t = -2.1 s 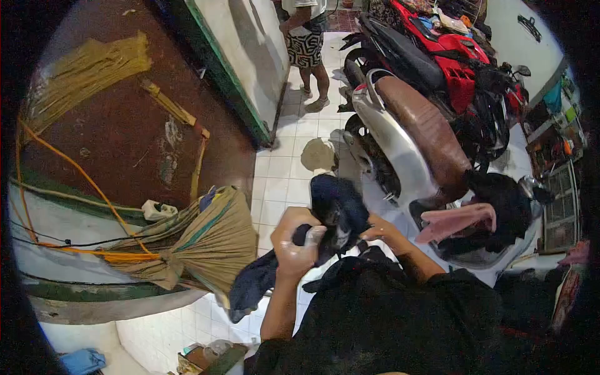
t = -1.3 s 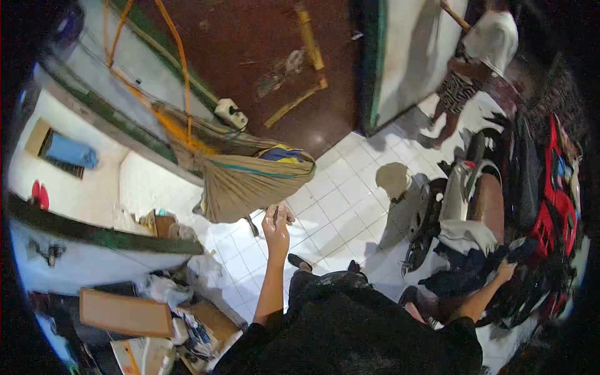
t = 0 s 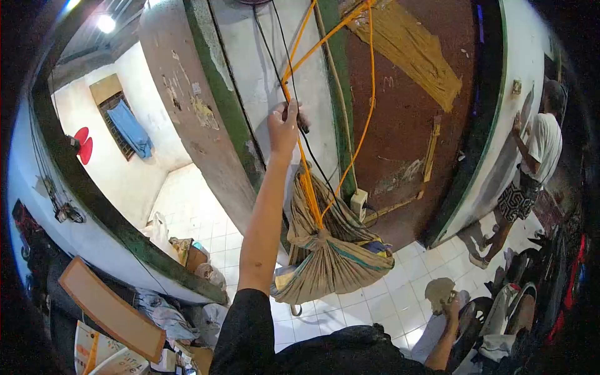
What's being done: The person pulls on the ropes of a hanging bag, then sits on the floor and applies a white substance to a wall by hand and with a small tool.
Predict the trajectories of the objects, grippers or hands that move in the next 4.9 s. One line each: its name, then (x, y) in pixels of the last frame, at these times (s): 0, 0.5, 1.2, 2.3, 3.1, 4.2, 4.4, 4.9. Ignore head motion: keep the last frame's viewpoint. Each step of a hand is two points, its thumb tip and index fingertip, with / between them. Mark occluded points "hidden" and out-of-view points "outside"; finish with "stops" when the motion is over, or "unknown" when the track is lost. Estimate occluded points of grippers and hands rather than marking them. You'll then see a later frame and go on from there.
tan striped cloth bag with orange ropes: (333, 255) (339, 254) (354, 254) (379, 248) (389, 251) (407, 247) (413, 244) (412, 249)
black power cord with plug: (296, 122) (294, 112) (316, 119) (359, 151) (340, 127) (333, 135) stops
left hand: (295, 102)/(298, 111) (303, 99)/(309, 110) (332, 108)/(335, 123) (392, 149)/(392, 154) (407, 161)/(404, 156) (403, 185)/(403, 189) (405, 189)/(404, 193) (412, 206)/(410, 206)
right hand: (441, 301)/(453, 291) (447, 302)/(437, 305) (420, 272)/(427, 260) (405, 265)/(408, 254) (378, 218)/(378, 206) (410, 208)/(405, 201) (408, 193)/(409, 184) (385, 218)/(382, 205)

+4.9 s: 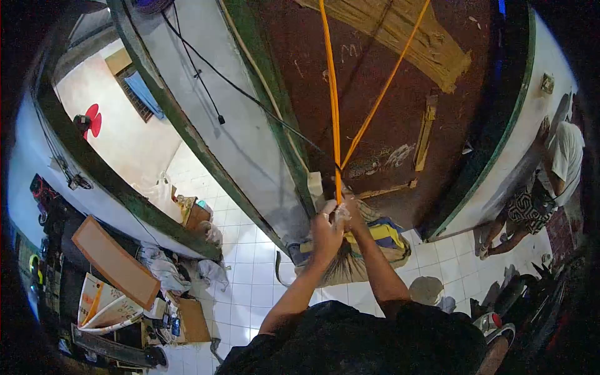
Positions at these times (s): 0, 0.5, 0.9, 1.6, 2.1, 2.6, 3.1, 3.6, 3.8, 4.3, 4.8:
tan striped cloth bag with orange ropes: (361, 251) (344, 272) (343, 271) (359, 248) (339, 256) (319, 217) (319, 217) (319, 217) (319, 217) (351, 240) (364, 256)
cream power strip: (316, 187) (316, 187) (316, 187) (316, 187) (316, 187) (316, 187) (302, 201) (286, 196) (300, 193) stops
black power cord with plug: (272, 114) (276, 101) (278, 113) (278, 139) (299, 123) (301, 119) (306, 121) (307, 124) (303, 118) (294, 119) (280, 141)
left hand: (341, 209)/(342, 207) (353, 209)/(336, 193) (348, 205)/(338, 192) (347, 210)/(348, 206) (364, 213)/(363, 202) (322, 216)/(307, 197) (313, 198)/(303, 194) (302, 201)/(283, 193) (326, 211)/(310, 202) (367, 222)/(361, 214) (377, 221)/(372, 211)
right hand: (336, 210)/(339, 194) (334, 223)/(333, 209) (337, 220)/(333, 213) (361, 203)/(356, 202) (322, 208)/(318, 204) (319, 212)/(314, 207) (328, 213)/(323, 202) (344, 197)/(340, 189) (347, 195)/(343, 188) (358, 182)/(366, 184) (398, 220)/(402, 218)

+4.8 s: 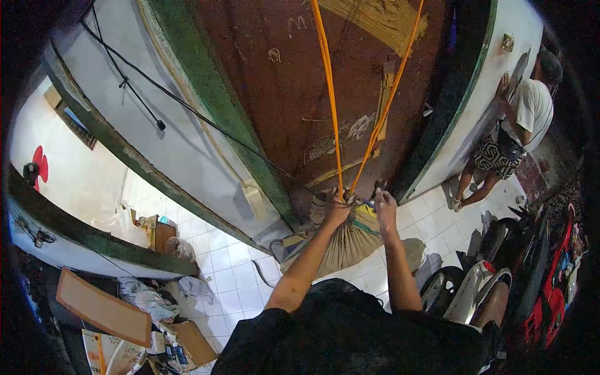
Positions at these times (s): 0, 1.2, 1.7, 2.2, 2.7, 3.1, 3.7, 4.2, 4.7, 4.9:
tan striped cloth bag with orange ropes: (345, 239) (361, 208) stops
black power cord with plug: (230, 138) (234, 176) (220, 161) (194, 173) stops
left hand: (351, 200)/(343, 191) (296, 248)/(285, 240) (282, 233)/(256, 228) (301, 344)/(302, 348) (299, 303)/(297, 304) (301, 288)/(301, 289) (276, 287)/(275, 287) (238, 318)/(238, 318) (238, 285)/(239, 285) (242, 293)/(243, 294)
right hand: (373, 196)/(376, 192) (352, 216)/(349, 217) (322, 210)/(318, 211) (357, 237)/(353, 238) (379, 261)/(375, 263) (377, 272)/(374, 271) (345, 257)/(341, 256) (317, 278)/(317, 276) (332, 299)/(334, 296) (319, 291)/(320, 287)

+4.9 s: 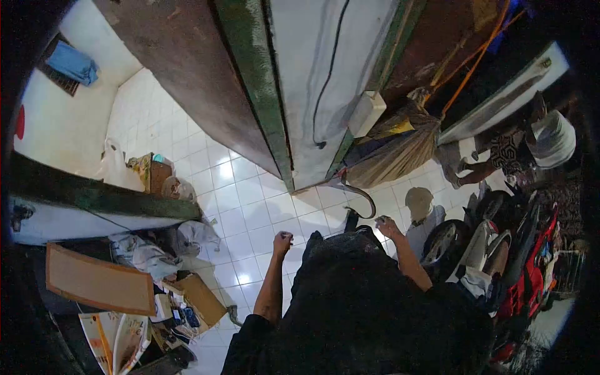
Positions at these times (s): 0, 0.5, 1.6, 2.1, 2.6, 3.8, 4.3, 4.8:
white-dusted sandpaper piece: hidden hidden hidden hidden hidden (330, 213) (349, 203) (340, 178)
left hand: (291, 234)/(290, 236) (322, 220)/(322, 223) (384, 199)/(381, 196) (381, 204)/(379, 201) (388, 186)/(388, 186) (322, 207)/(328, 207) (345, 197)/(351, 199) (330, 182)/(337, 185)
right hand: (376, 227)/(376, 223) (376, 221)/(378, 208) (469, 72)/(466, 68) (468, 79)/(464, 77) (471, 90)/(466, 86) (331, 211)/(330, 199) (347, 213)/(350, 191) (344, 188)/(336, 176)

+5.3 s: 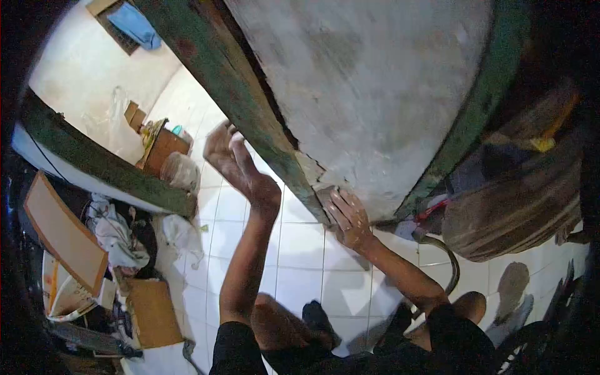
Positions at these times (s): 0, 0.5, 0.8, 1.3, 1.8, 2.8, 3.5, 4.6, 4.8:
white-dusted sandpaper piece: (329, 199) (369, 204) (367, 220) (445, 299) (470, 279) (401, 203) (398, 202) (401, 195) (398, 200)
left hand: (235, 142)/(235, 128) (251, 139)/(255, 114) (252, 141)/(270, 130) (260, 145)/(277, 131) (269, 142)/(263, 115) (245, 135)/(250, 109) (254, 139)/(255, 107) stops
right hand: (339, 220)/(327, 205) (353, 218)/(358, 207) (357, 228)/(363, 216) (426, 289)/(449, 298) (439, 275)/(484, 269) (391, 215)/(394, 203) (387, 212)/(388, 203) stops

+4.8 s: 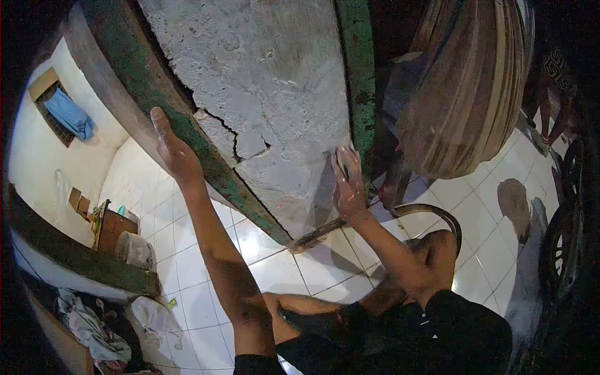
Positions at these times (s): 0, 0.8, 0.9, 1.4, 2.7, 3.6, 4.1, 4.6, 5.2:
white-dusted sandpaper piece: (344, 157) (358, 186) (358, 188) (346, 213) (347, 234) (331, 253) (333, 249) (337, 248) (343, 246)
left hand: (155, 118)/(159, 111) (156, 118)/(155, 109) (157, 118)/(155, 108) (263, 198)/(246, 195) (340, 232)/(339, 231) (325, 259)/(319, 249) (325, 257)/(317, 246) (327, 256)/(319, 244) (325, 249)/(319, 224)
right hand: (337, 179)/(332, 160) (369, 194)/(363, 182) (370, 197)/(363, 184) (358, 220)/(350, 208) (352, 230)/(345, 228) (341, 248)/(335, 246) (339, 243)/(336, 237) (338, 243)/(335, 242) (346, 244)/(335, 241)

